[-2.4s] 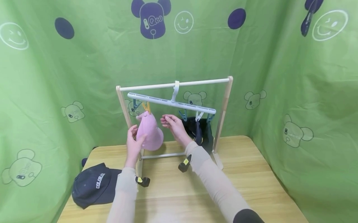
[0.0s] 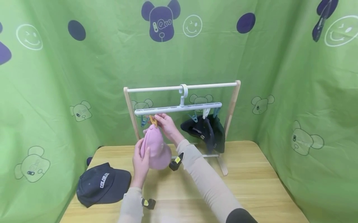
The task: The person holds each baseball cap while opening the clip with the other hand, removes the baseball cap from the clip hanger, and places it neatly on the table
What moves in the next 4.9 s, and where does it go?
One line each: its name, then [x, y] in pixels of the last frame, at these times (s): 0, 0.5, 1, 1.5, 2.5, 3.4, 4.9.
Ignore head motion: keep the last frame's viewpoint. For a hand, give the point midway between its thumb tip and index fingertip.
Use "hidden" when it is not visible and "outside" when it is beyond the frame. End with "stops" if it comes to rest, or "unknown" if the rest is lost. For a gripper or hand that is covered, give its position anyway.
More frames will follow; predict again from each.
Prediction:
pink baseball cap: [156, 148] [158, 151] [158, 153] [159, 154] [161, 159] [158, 162] [144, 167]
left hand: [156, 142] [160, 147] [161, 149] [162, 150] [164, 152] [161, 153] [146, 159]

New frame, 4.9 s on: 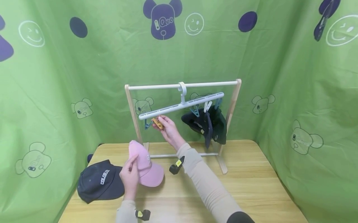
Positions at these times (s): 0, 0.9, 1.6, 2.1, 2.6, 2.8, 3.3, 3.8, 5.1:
pink baseball cap: [145, 165] [140, 168] [136, 169] [134, 172] [132, 175] [131, 175] stops
left hand: [146, 157] [141, 161] [134, 166] [131, 171] [129, 174] [128, 176] [127, 178] [127, 180] [123, 181]

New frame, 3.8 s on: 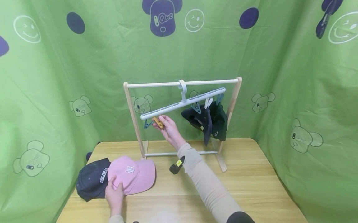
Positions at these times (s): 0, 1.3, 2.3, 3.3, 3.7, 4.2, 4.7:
pale blue clip hanger: [183, 103] [179, 105] [174, 104] [169, 103] stops
left hand: [127, 178] [123, 180] [122, 173] [141, 157] [150, 151] [161, 145] [172, 140]
right hand: [168, 117] [165, 117] [162, 120] [185, 119] [198, 116] [202, 118] [199, 117]

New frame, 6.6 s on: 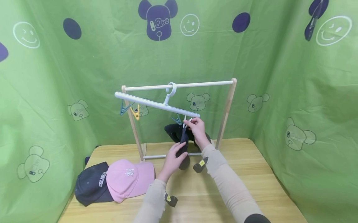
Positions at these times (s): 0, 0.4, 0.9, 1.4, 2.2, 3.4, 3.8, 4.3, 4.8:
dark baseball cap with white lettering: [183, 147] [179, 148] [177, 150] [177, 152] [177, 154] stops
left hand: [195, 146] [189, 143] [185, 142] [185, 142] [184, 142] [185, 144] stops

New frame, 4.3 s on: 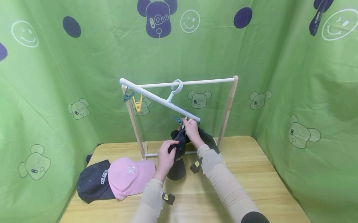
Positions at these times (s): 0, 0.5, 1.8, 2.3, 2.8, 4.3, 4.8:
dark baseball cap with white lettering: [178, 155] [178, 155] [177, 158] [177, 158] [177, 158] [169, 160] [168, 160]
left hand: [186, 144] [186, 145] [184, 147] [183, 147] [181, 147] [173, 149] [171, 151]

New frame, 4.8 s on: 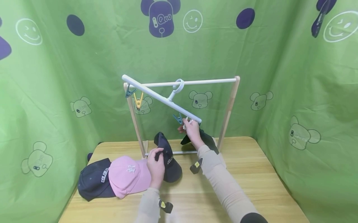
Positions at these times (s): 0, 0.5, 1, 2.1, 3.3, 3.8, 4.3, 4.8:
dark baseball cap with white lettering: [168, 159] [167, 160] [167, 163] [163, 167] [160, 170] stops
left hand: [172, 150] [171, 153] [170, 156] [163, 162] [157, 167] [156, 169] stops

